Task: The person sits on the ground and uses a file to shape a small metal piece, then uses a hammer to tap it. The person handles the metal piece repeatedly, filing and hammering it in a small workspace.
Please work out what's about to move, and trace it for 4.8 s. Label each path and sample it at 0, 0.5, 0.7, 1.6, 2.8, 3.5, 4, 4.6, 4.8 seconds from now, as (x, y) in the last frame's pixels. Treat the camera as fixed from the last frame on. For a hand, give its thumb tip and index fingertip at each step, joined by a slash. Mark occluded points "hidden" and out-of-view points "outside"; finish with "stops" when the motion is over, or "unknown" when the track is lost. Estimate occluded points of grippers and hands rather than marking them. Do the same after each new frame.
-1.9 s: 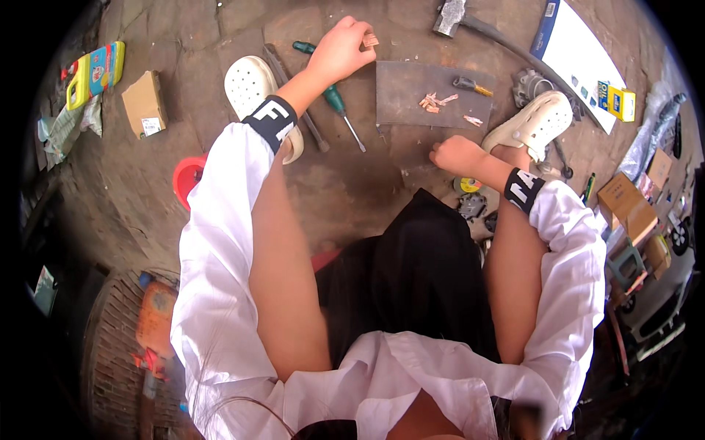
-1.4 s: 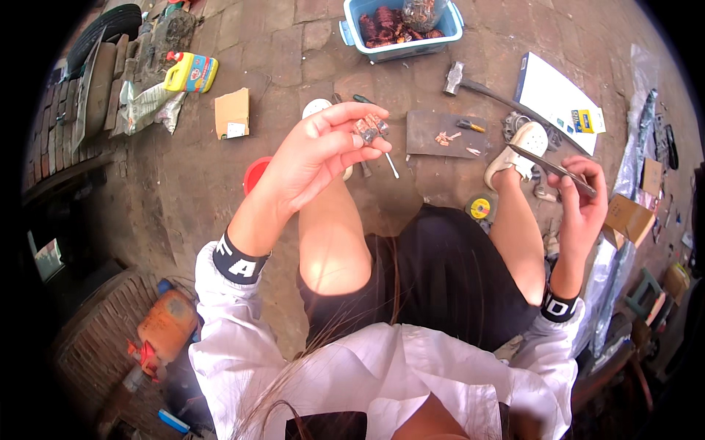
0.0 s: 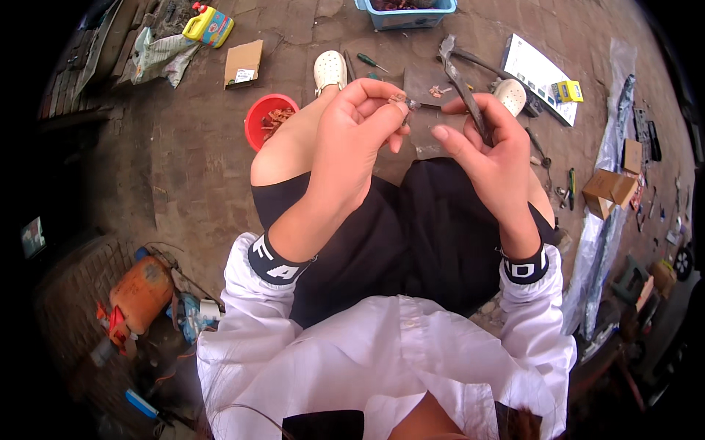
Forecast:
small copper-colored metal piece: (401, 104) (438, 92) (438, 93) (405, 57) (395, 48) (399, 50) (397, 47) (419, 53) (422, 56)
dark-handled metal knife: (467, 98) (485, 79) (483, 79) (472, 52) (428, 60) (472, 53) (427, 66) (456, 46) (461, 40)
left hand: (403, 102)/(401, 94) (434, 93)/(433, 88) (431, 95)/(431, 92) (400, 52)/(400, 50) (384, 39)/(387, 38) (391, 45)/(391, 43) (389, 47)/(393, 45) (403, 53)/(411, 51) (407, 57)/(413, 54)
right hand: (441, 127)/(451, 112) (453, 98)/(445, 89) (454, 101)/(442, 96) (439, 74)/(432, 78) (440, 70)/(444, 90) (448, 63)/(457, 67) (430, 71)/(439, 73) (429, 62)/(424, 61) (438, 62)/(422, 59)

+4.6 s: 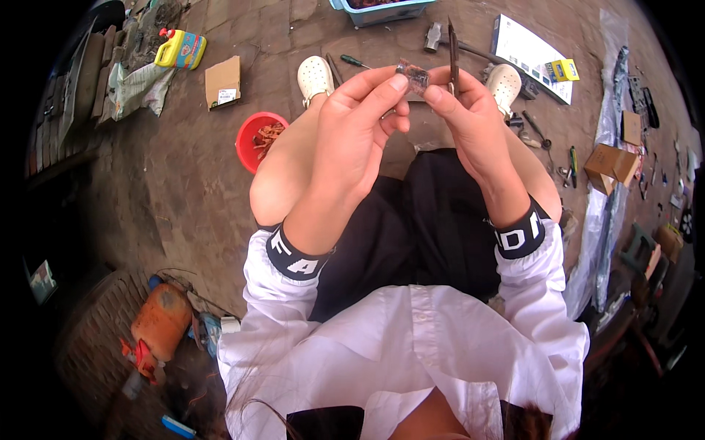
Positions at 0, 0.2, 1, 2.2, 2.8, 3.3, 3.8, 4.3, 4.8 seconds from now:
small copper-colored metal piece: (413, 76) (418, 81) (415, 87) (390, 74) (385, 76) (374, 80) (369, 78) (371, 78) (387, 79)
dark-handled metal knife: (454, 62) (460, 56) (417, 75) (431, 84) (446, 73) (423, 89) (449, 52) (424, 89) (456, 58)
left hand: (396, 81)/(404, 75) (401, 87)/(407, 80) (401, 90)/(414, 92) (384, 77)/(396, 55) (383, 82)/(383, 62) (375, 86)/(375, 68) (370, 81)/(366, 68) (376, 83)/(368, 67) (396, 88)/(382, 68)
right hand: (425, 85)/(419, 81) (436, 86)/(416, 80) (419, 105)/(399, 104) (427, 90)/(445, 105) (437, 80)/(458, 98) (417, 97)/(444, 108) (449, 55)/(461, 81) (414, 95)/(442, 106) (424, 75)/(422, 83)

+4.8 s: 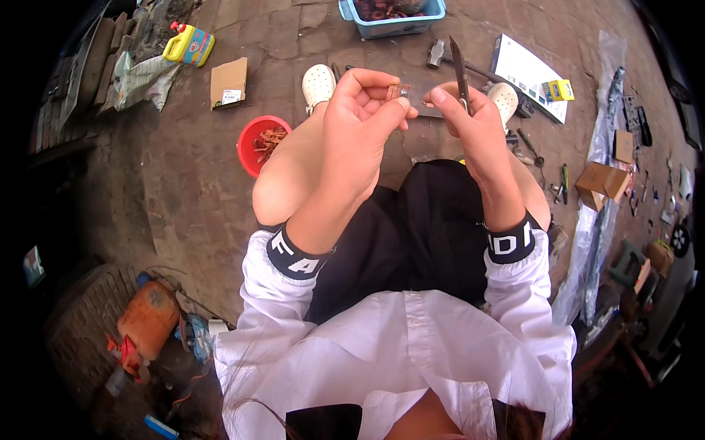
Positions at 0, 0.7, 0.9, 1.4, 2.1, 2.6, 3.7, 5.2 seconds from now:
small copper-colored metal piece: (398, 92) (409, 104) (408, 101) (406, 102) (422, 111) (403, 104) (396, 92) (371, 101)
dark-handled metal knife: (462, 77) (462, 79) (470, 72) (464, 73) (460, 68) (450, 123) (452, 68) (427, 114)
left hand: (405, 101)/(393, 82) (414, 113)/(403, 94) (412, 109)/(402, 91) (413, 108)/(400, 91) (416, 116)/(415, 101) (409, 112)/(400, 92) (403, 103)/(392, 78) (386, 111)/(356, 84)
right hand: (431, 91)/(427, 98) (423, 101)/(420, 100) (427, 102)/(419, 98) (421, 101)/(422, 101) (438, 104)/(461, 123) (429, 115)/(431, 93) (449, 86)/(451, 91) (447, 115)/(436, 130)

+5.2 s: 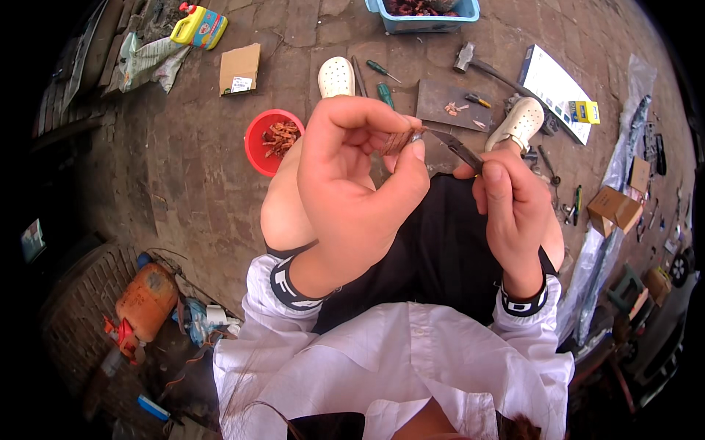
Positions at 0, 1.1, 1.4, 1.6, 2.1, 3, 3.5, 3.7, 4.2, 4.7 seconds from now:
small copper-colored metal piece: (403, 139) (391, 130) (416, 126) (433, 135) (462, 158) (455, 154) (455, 143) (465, 136) stops
dark-handled metal knife: (463, 152) (458, 149) (524, 118) (513, 124) (530, 124) (537, 125) (526, 134) (541, 119) (531, 116) (533, 110)
left hand: (419, 151)/(388, 117) (404, 130)/(382, 100) (424, 135)/(410, 100) (440, 148)/(436, 116) (439, 158)/(454, 144) (452, 165)/(452, 135) (457, 160)/(454, 116) (457, 153)/(457, 113) (445, 144)/(445, 119) (459, 154)/(453, 123)
right hand: (486, 159)/(468, 170) (464, 163)/(470, 149) (471, 154)/(464, 149) (455, 150)/(454, 140) (465, 161)/(467, 159) (473, 165)/(475, 164) (478, 157)/(481, 134) (484, 144)/(481, 136) (481, 140)/(472, 132) (484, 132)/(473, 126)

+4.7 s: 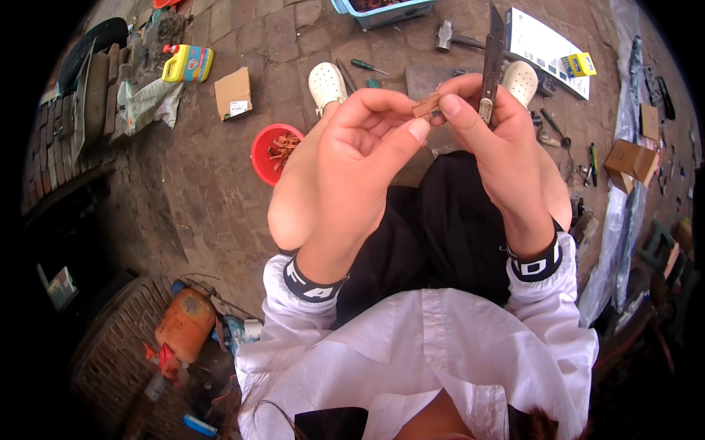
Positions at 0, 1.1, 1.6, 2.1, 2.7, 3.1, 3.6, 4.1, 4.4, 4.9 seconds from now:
small copper-colored metal piece: (427, 106) (371, 84) (359, 81) (359, 81) (354, 74) (364, 72) (353, 70) (355, 71) (355, 70) (356, 65)
dark-handled metal knife: (491, 66) (416, 108) (417, 103) (416, 103) (410, 97) (413, 83) (402, 92) (407, 94) (412, 92) (404, 89)
left hand: (421, 129)/(410, 101) (370, 90)/(370, 66) (367, 87)/(364, 62) (367, 86)/(365, 64) (362, 78)/(356, 62) (372, 78)/(366, 62) (361, 74)/(357, 57) stops
right hand: (444, 101)/(435, 99) (431, 118)/(429, 106) (433, 117)/(433, 104) (432, 117)/(434, 109) (416, 109)/(426, 102) (415, 95)/(420, 95) (418, 102)/(414, 109) (415, 104)/(419, 103) (415, 103)/(428, 97) (416, 100)/(417, 111)

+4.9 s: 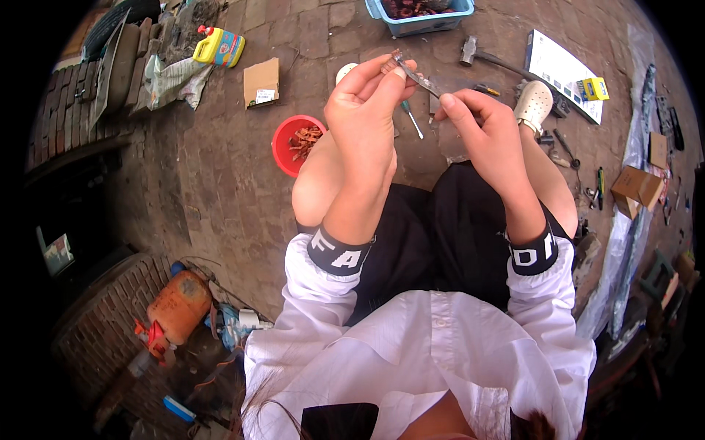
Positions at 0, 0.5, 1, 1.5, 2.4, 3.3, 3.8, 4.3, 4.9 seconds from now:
small copper-colored metal piece: (393, 62) (402, 66) (407, 69) (407, 72) (453, 97) (461, 92) (451, 87) (455, 90) (460, 89)
dark-handled metal knife: (432, 89) (453, 90) (456, 91) (453, 93) (492, 66) (506, 62) (504, 66) (496, 79) (507, 71)
left hand: (399, 69)/(396, 55) (405, 73)/(405, 58) (409, 75)/(411, 60) (407, 80)/(409, 65) (452, 105)/(448, 84) (461, 101)/(452, 74) (452, 95)/(443, 75) (454, 97)/(446, 83) (455, 98)/(449, 73)
right hand: (443, 99)/(441, 111) (459, 98)/(464, 98) (462, 100)/(465, 100) (454, 100)/(466, 101) (465, 86)/(460, 92) (481, 79)/(468, 83) (472, 88)/(462, 81) (464, 96)/(464, 89) (472, 88)/(469, 86)

